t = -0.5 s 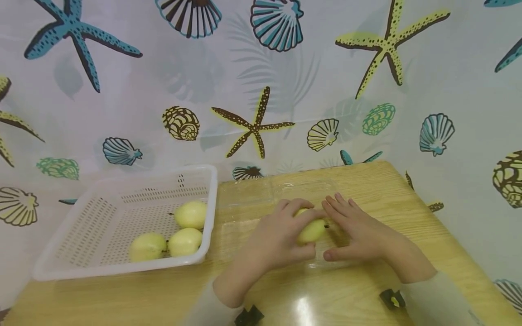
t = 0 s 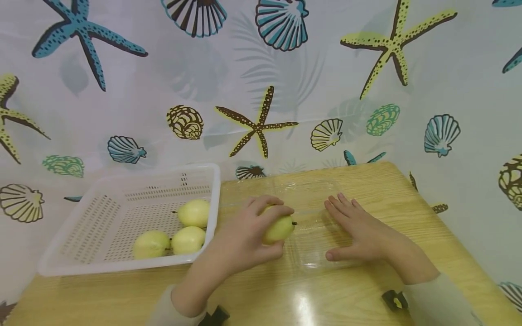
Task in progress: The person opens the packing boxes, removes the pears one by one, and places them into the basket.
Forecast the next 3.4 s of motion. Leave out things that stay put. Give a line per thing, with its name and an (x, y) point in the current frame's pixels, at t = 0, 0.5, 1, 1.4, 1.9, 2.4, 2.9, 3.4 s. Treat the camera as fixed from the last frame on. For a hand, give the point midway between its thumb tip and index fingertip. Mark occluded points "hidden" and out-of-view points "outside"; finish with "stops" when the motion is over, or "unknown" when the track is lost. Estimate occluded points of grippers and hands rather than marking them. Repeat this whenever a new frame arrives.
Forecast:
yellow-green pear: (277, 225) (238, 212) (191, 199) (178, 202) (162, 202) (156, 208) (156, 213) (156, 215)
left hand: (287, 224) (251, 208) (205, 196) (193, 199) (178, 200) (174, 204) (176, 206) (177, 210)

